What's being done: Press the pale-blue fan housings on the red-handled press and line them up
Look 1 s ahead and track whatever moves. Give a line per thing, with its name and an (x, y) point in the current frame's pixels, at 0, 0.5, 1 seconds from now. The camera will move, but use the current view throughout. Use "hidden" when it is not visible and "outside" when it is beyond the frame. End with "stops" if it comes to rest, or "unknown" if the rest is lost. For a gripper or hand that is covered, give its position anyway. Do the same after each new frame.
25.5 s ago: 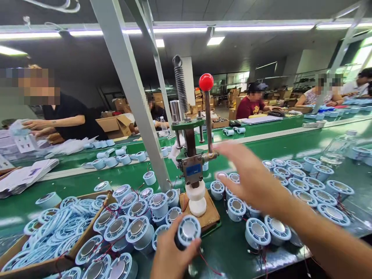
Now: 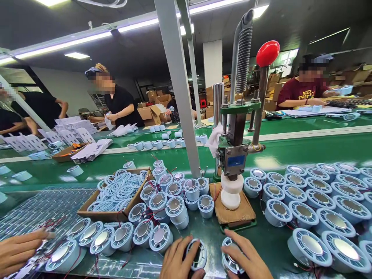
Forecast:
pale-blue fan housing: (234, 257) (224, 225) (216, 198)
pale-blue plastic ring: (196, 254) (206, 224) (216, 196)

